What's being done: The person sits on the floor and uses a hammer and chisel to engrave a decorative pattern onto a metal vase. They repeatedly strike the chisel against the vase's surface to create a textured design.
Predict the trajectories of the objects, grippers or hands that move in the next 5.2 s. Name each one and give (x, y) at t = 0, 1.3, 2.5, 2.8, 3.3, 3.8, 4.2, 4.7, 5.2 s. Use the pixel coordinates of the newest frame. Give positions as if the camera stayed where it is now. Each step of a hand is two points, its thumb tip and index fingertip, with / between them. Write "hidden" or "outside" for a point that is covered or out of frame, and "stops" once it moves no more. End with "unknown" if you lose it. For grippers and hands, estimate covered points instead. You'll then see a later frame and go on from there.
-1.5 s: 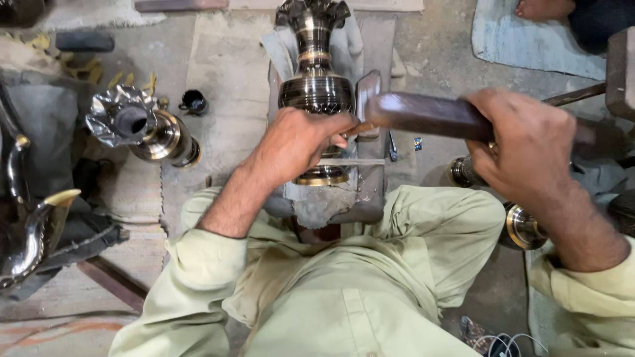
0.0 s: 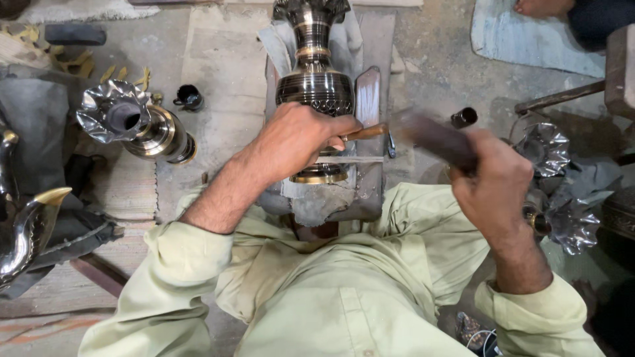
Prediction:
dark wooden mallet stick: (458, 151) (433, 97) (448, 163) (439, 169) (431, 128) (453, 101) (463, 94) (478, 108) (468, 119)
small wooden-handled chisel: (359, 134) hidden (362, 136) (357, 122) (306, 118) (315, 119) (323, 120) (333, 121) (354, 128)
left hand: (327, 141)/(354, 127) (314, 137)/(308, 124) (339, 140)/(361, 130) (333, 132)/(357, 117) (311, 130)/(306, 109) (303, 143)/(295, 135) (313, 140)/(308, 135) (326, 131)/(336, 112) (321, 143)/(349, 118)
right hand: (456, 154)/(469, 132) (432, 86)/(426, 65) (440, 170)/(451, 151) (432, 181)/(437, 161) (417, 136)/(431, 108) (440, 102)/(425, 78) (444, 101)/(429, 71) (463, 118)/(455, 82) (464, 135)/(468, 104)

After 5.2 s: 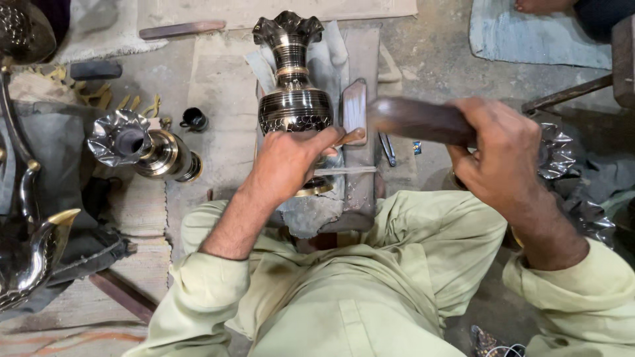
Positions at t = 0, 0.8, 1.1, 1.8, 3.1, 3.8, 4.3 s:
dark wooden mallet stick: (454, 125) (434, 163) (338, 203) (349, 188) (390, 67) (384, 73) (388, 55)
small wooden-handled chisel: (344, 140) (315, 125) (272, 156) (267, 156) hidden hidden hidden
left hand: (314, 156)/(338, 131) (319, 144)/(316, 133) (306, 162)/(291, 150) (290, 157)/(275, 147) (296, 156)/(288, 147) (294, 153)/(285, 144) (293, 148)/(282, 146)
right hand: (453, 141)/(452, 110) (410, 180)/(419, 164) (343, 211)/(343, 187) (353, 207)/(356, 183) (346, 85)/(326, 77) (364, 84)/(333, 66) (367, 66)/(338, 56)

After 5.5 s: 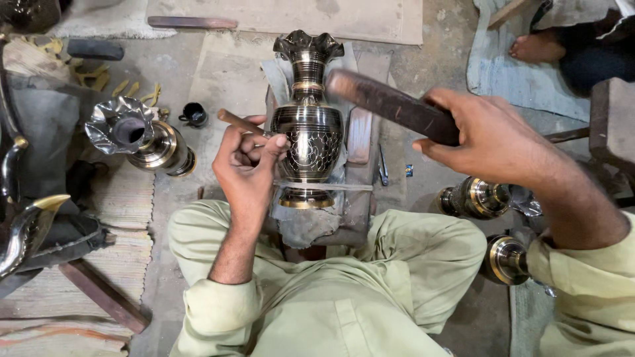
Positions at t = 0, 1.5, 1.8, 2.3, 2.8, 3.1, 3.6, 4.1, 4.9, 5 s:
dark wooden mallet stick: (427, 119) (464, 92) (449, 103) (453, 106) (451, 126) (455, 127) (488, 77) (428, 83) (447, 97) (461, 109)
small wooden-handled chisel: (248, 126) (339, 119) (347, 116) (355, 119) (363, 125) (360, 115) (349, 111) (310, 102) (351, 105) (346, 107)
left hand: (281, 138)/(263, 120) (331, 140)/(333, 113) (340, 140)/(338, 118) (345, 143)/(349, 117) (344, 141)/(354, 119) (348, 138)/(354, 108) (341, 136)/(342, 110) (325, 122)/(308, 107) (339, 131)/(338, 112) (341, 127)/(338, 108)
right hand: (417, 146)/(429, 118) (449, 105)/(450, 79) (445, 122)/(450, 97) (447, 122)/(461, 102) (453, 139)/(458, 120) (436, 139)/(453, 128) (453, 112)/(468, 97) (426, 94)/(442, 79) (450, 110)/(464, 85) (453, 120)/(456, 93)

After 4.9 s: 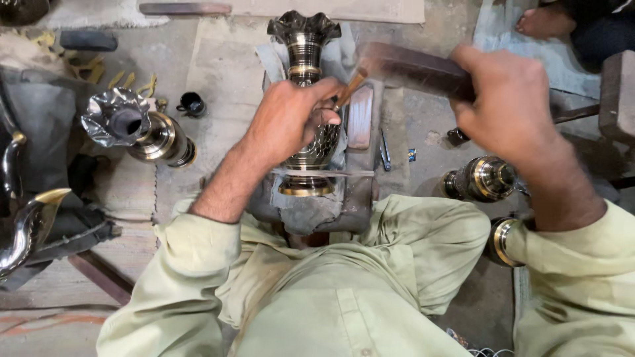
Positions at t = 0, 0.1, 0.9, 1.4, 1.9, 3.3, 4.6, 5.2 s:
dark wooden mallet stick: (446, 79) (462, 92) (459, 23) (432, 171) (406, 234) (426, 170) (309, 87) (306, 76)
small wooden-handled chisel: (347, 91) (342, 93) (330, 89) (330, 183) (383, 193) (269, 141) (279, 145) (274, 144)
engraved metal vase with ruffled rim: (306, 107) (306, 107) (306, 107) (306, 107) (308, 117) (242, 138) stops
left hand: (335, 119)/(333, 99) (337, 114)/(334, 95) (330, 111)/(325, 87) (337, 194)/(335, 189) (353, 216)/(375, 187) (291, 148)/(277, 138) (285, 148)/(276, 153) (284, 149)/(267, 140)
right hand: (450, 93)/(465, 66) (454, 104)/(456, 75) (449, 55)/(455, 25) (411, 175)/(416, 173) (386, 222)/(392, 225) (410, 183)/(412, 163) (297, 90)/(270, 79) (290, 82)/(269, 73)

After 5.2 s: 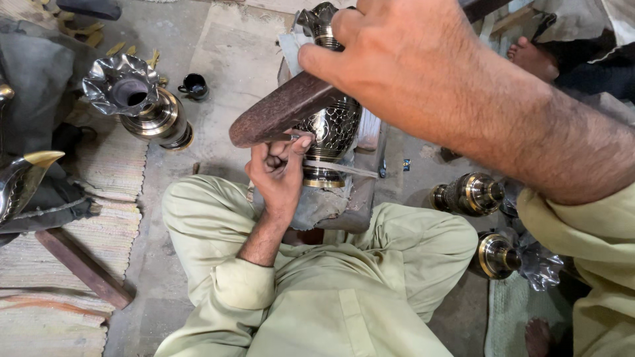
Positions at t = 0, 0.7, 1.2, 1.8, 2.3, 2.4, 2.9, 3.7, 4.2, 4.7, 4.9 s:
dark wooden mallet stick: (367, 64) (409, 50) (439, 64) (473, 79) (471, 115) (486, 119) (424, 83) (367, 65) (426, 55) (467, 71) (472, 55)
small wooden-handled chisel: (294, 134) (292, 124) (297, 121) (329, 124) (344, 139) (346, 136) (294, 135) (289, 137) (297, 124) (313, 121) (320, 125)
left hand: (303, 140)/(287, 129) (312, 132)/(297, 122) (311, 132)/(302, 120) (311, 139)/(323, 124) (316, 151)/(337, 131) (318, 148)/(336, 128) (309, 137)/(295, 142) (307, 136)/(290, 130) (319, 133)/(305, 124) (321, 134)/(316, 120) (318, 136)/(320, 122)
right hand: (349, 68)/(331, 55) (370, 53)/(350, 35) unknown

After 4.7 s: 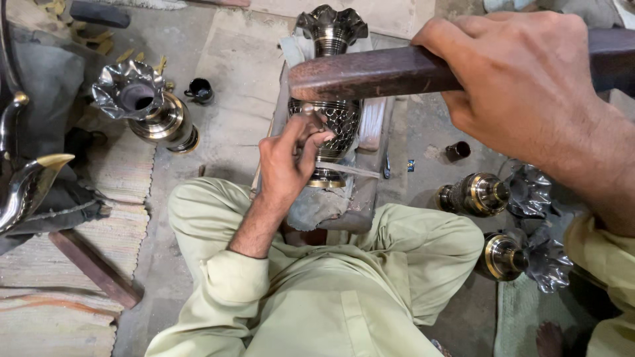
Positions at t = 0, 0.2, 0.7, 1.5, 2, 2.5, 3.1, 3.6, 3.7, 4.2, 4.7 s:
dark wooden mallet stick: (466, 65) (471, 50) (469, 98) (480, 136) (478, 152) (471, 145) (471, 118) (480, 144) (440, 161) (409, 190) (411, 205)
small wooden-handled chisel: (313, 119) (320, 123) (330, 115) (369, 130) (373, 125) (375, 130) (341, 119) (317, 117) (305, 134) (392, 186) (305, 113)
engraved metal vase with ruffled rim: (325, 105) (325, 105) (325, 105) (325, 105) (325, 105) (325, 105) (325, 105) (325, 105) (325, 105) (334, 116) (337, 110)
left hand: (321, 132)/(316, 118) (318, 134)/(319, 121) (329, 131)/(327, 112) (335, 139)/(365, 126) (356, 140)/(368, 121) (353, 140)/(369, 123) (337, 137)/(344, 111) (332, 135)/(330, 131) (334, 151)/(329, 151) (362, 202)/(383, 180) (329, 142)/(323, 120)
right hand: (455, 82)/(434, 44) (460, 78)/(455, 41) (459, 109)/(457, 76) (475, 146)/(484, 120) (465, 155)/(482, 144) (468, 161)/(477, 141) (452, 134)/(467, 114) (458, 158)/(457, 127) (430, 176)/(432, 153) (388, 196)/(391, 191) (398, 204)/(393, 193)

